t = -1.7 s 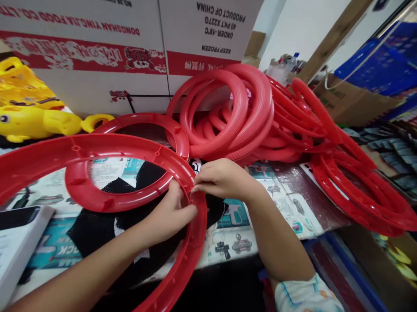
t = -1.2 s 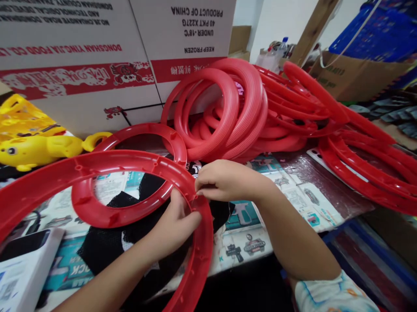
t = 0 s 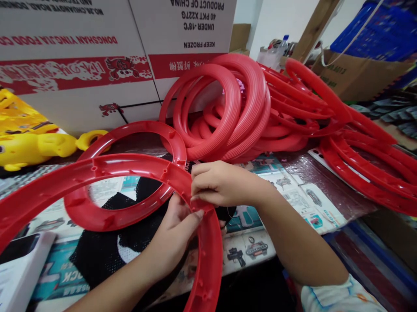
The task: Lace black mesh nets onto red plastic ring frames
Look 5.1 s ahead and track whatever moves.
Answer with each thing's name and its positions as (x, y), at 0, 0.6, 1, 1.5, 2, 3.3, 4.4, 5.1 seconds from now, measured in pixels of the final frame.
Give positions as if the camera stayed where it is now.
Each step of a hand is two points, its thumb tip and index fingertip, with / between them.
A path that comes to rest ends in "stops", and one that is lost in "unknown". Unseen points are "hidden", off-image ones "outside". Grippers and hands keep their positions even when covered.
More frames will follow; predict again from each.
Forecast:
red plastic ring frame: (130, 166) (119, 163) (111, 163) (110, 165) (110, 163) (112, 161) (113, 164) (118, 164)
left hand: (207, 204)/(200, 191) (210, 216)/(211, 194) (209, 217)/(209, 192) (211, 213)/(207, 189) (198, 204)/(195, 191) (213, 233)/(220, 207) (201, 211)/(197, 191) (211, 234)/(214, 205)
right hand: (196, 193)/(196, 201) (198, 190)/(195, 200) (196, 189)/(190, 200) (196, 188)/(190, 197) (191, 187)/(192, 189) (200, 189)/(199, 193) (196, 192)/(201, 196) (194, 194)/(194, 203)

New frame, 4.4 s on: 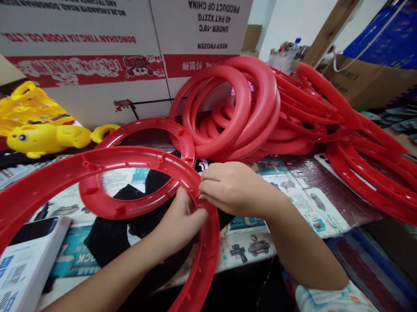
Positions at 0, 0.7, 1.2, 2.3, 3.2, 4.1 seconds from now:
red plastic ring frame: (130, 157) (135, 157) (139, 155) (127, 156) (143, 157) (145, 157)
left hand: (208, 207)/(205, 187) (217, 229)/(221, 202) (215, 231)/(218, 199) (210, 218)/(213, 193) (218, 235)/(219, 203) (216, 228)/(218, 196)
right hand: (205, 189)/(209, 192) (204, 190)/(203, 198) (204, 190)/(208, 201) (203, 190)/(205, 197) (205, 196)/(205, 205) (206, 194)/(207, 203)

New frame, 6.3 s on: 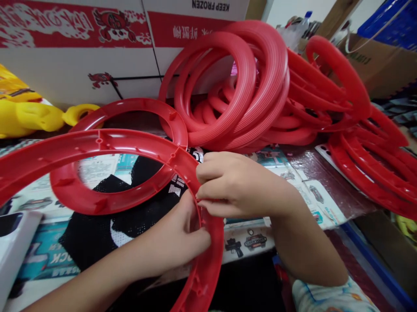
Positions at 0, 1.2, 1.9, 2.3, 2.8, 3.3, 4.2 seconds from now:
red plastic ring frame: (130, 142) (139, 146) (140, 146) (143, 148) (132, 154) (133, 153) (135, 159)
left hand: (209, 230)/(218, 193) (217, 236)/(219, 205) (217, 242)/(224, 211) (224, 241)/(223, 205) (205, 201)/(194, 186) (217, 228)/(213, 202) (211, 209)/(199, 189)
right hand: (199, 197)/(208, 201) (201, 181)/(201, 187) (198, 179)/(196, 188) (196, 182)/(195, 192) (189, 181)/(195, 183) (196, 182)/(194, 195) (193, 189)/(196, 191)

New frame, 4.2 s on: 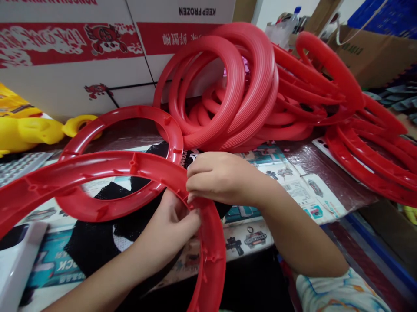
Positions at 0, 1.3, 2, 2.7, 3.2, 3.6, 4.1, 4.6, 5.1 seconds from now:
red plastic ring frame: (130, 164) (127, 160) (127, 166) (133, 160) (127, 163) (126, 166) (133, 169) (138, 171) (126, 172)
left hand: (207, 208)/(196, 190) (218, 232)/(217, 204) (212, 204)/(202, 190) (221, 223)/(219, 201) (207, 208)/(195, 189) (209, 221)/(207, 197) (220, 225)/(210, 201) (212, 205)/(199, 192) (208, 210)/(195, 191)
right hand: (188, 190)/(192, 191) (196, 187)/(197, 198) (194, 186)/(201, 188) (195, 186)/(196, 195) (191, 185)/(198, 184) (194, 188)/(195, 194) (193, 194)/(196, 197) (194, 200)/(196, 203) (192, 202)/(198, 204)

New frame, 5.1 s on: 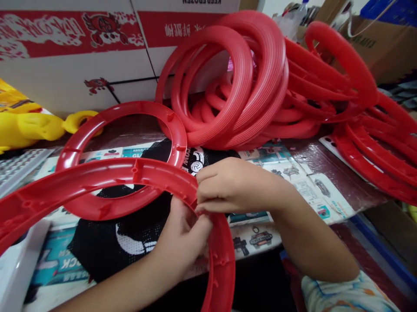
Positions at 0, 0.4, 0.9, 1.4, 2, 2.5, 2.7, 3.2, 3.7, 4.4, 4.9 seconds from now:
red plastic ring frame: (130, 171) (130, 172) (128, 171) (121, 172) (143, 172) (148, 166) (145, 161) (141, 168) (139, 163) (134, 166) (136, 166)
left hand: (214, 210)/(200, 190) (215, 208)/(201, 191) (206, 203)/(195, 193) (212, 211)/(199, 199) (219, 219)/(206, 196) (211, 214)/(205, 194) (217, 229)/(215, 205) (213, 206)/(203, 194) (218, 216)/(212, 193) (228, 225)/(219, 207) (209, 201)/(194, 187)
right hand: (198, 202)/(204, 204) (199, 201)/(208, 204) (197, 200)/(198, 207) (198, 205)/(196, 212) (199, 205)/(204, 209) (196, 184)/(200, 191) (195, 190)/(196, 197) (198, 197)/(198, 202) (198, 189)/(198, 198) (199, 191)/(200, 201) (194, 183)/(196, 184)

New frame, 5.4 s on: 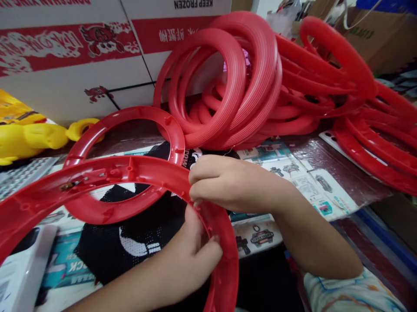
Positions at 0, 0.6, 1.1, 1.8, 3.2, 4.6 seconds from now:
red plastic ring frame: (130, 169) (133, 172) (139, 171) (145, 173) (131, 175) (125, 168)
right hand: (196, 190)/(196, 201) (197, 199)/(198, 207) (198, 198)/(203, 206) (198, 199)/(203, 208) (194, 206)/(196, 210) (200, 192)/(200, 203)

